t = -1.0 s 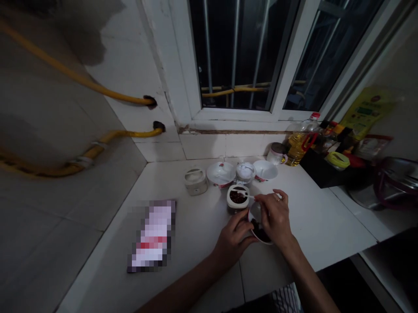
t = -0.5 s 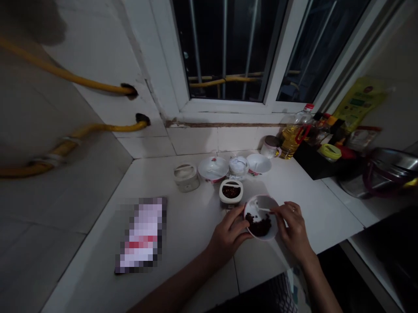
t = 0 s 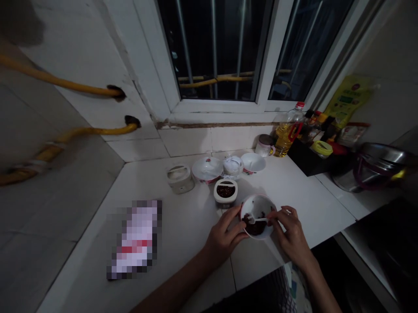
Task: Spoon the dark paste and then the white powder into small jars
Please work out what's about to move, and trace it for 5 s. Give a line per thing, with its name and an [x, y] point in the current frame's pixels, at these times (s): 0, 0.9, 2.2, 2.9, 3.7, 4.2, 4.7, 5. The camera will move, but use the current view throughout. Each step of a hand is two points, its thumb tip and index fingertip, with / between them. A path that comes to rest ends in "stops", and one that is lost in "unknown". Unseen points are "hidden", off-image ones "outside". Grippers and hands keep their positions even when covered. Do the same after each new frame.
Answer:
white bowl with dark paste: [257, 217] [255, 213] [258, 217] [257, 216] [251, 216] [248, 218] [255, 214] [256, 217]
small white plastic spoon: [258, 220] [261, 207] [259, 221] [264, 216] [236, 188] [233, 190] [253, 197] [254, 211]
right hand: [273, 219]/[267, 219] [277, 207]/[273, 208] [271, 217]/[267, 220] [279, 212]/[275, 214] [252, 193]/[241, 192] [249, 193]/[236, 193] [271, 200]/[265, 197] [269, 215]/[261, 213]

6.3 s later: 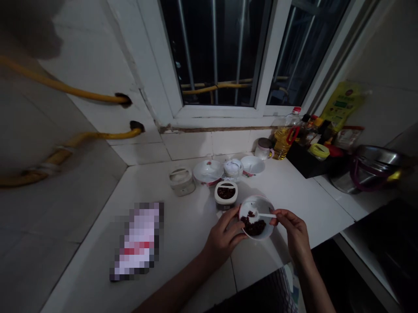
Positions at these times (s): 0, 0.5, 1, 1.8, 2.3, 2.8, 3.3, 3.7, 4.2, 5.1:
white bowl with dark paste: [257, 218] [253, 216] [256, 217] [257, 220] [257, 219] [257, 219] [257, 219] [255, 216] [248, 218] [257, 220]
small white plastic spoon: [261, 215] [241, 187] [257, 200] [265, 220] [261, 219] [261, 218] [259, 222] [259, 214] [238, 191] [264, 219]
right hand: [277, 213]/[273, 215] [256, 191]/[250, 189] [273, 204]/[268, 202] [276, 219]/[271, 217] [274, 215]/[271, 217] [275, 215]/[271, 217] [269, 219]/[266, 222] [275, 213]/[270, 214] [251, 198]/[241, 196] [276, 219]/[270, 218]

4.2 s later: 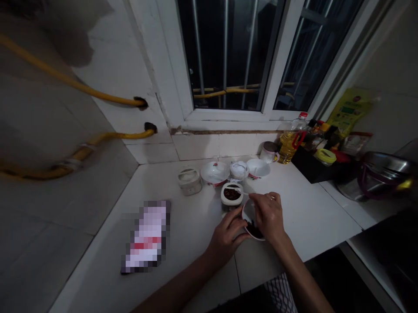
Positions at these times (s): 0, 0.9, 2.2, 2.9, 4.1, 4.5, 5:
white bowl with dark paste: [253, 220] [261, 222] [261, 219] stops
small white plastic spoon: [244, 193] [269, 222] [258, 198] [269, 210] [269, 223] stops
right hand: [257, 200]/[247, 198] [281, 222]/[275, 221] [273, 201]/[270, 200] [284, 211]/[278, 208] [283, 220]/[280, 222] stops

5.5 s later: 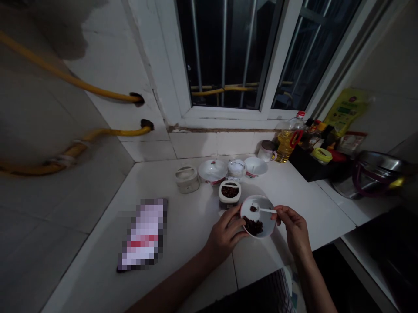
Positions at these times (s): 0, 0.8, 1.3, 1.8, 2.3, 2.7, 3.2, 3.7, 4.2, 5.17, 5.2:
small white plastic spoon: [263, 210] [262, 201] [261, 226] [266, 220] [264, 213] [243, 190] [269, 213] [265, 225] [265, 222] [250, 186] [248, 185]
right hand: [277, 209]/[274, 211] [277, 203]/[272, 201] [271, 221]/[269, 227] [279, 218]/[275, 220] [279, 211]/[275, 213] [255, 194]/[247, 193] [282, 214]/[277, 212] [278, 220]/[274, 224] [279, 218]/[276, 221] [263, 187]/[258, 187] [261, 188]/[256, 186]

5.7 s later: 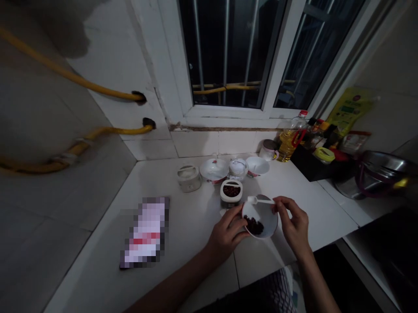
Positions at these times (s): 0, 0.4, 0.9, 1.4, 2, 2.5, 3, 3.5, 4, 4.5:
small white plastic spoon: [261, 201] [266, 226] [267, 220] [265, 210] [240, 186] [238, 189] [234, 190] [262, 209] [271, 219] [268, 221]
right hand: [278, 202]/[272, 201] [275, 222]/[271, 224] [280, 216]/[278, 219] [279, 208]/[276, 210] [253, 191]/[244, 189] [252, 197]/[241, 195] [248, 196]/[236, 195] [279, 213]/[271, 210] [284, 222]/[278, 219] [282, 217]/[278, 220]

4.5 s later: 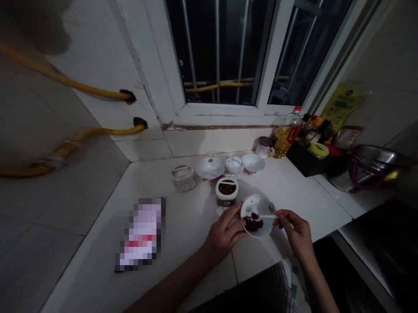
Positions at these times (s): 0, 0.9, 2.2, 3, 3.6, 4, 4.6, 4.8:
small white plastic spoon: [264, 217] [259, 219] [253, 189] [260, 218] [261, 212] [244, 186] [260, 202] [269, 214]
right hand: [278, 212]/[274, 216] [271, 215]/[268, 219] [268, 191]/[262, 188] [272, 214]/[269, 217] [276, 210]/[272, 212] [258, 185]/[254, 185] [274, 203]/[270, 201] [279, 214]/[275, 211]

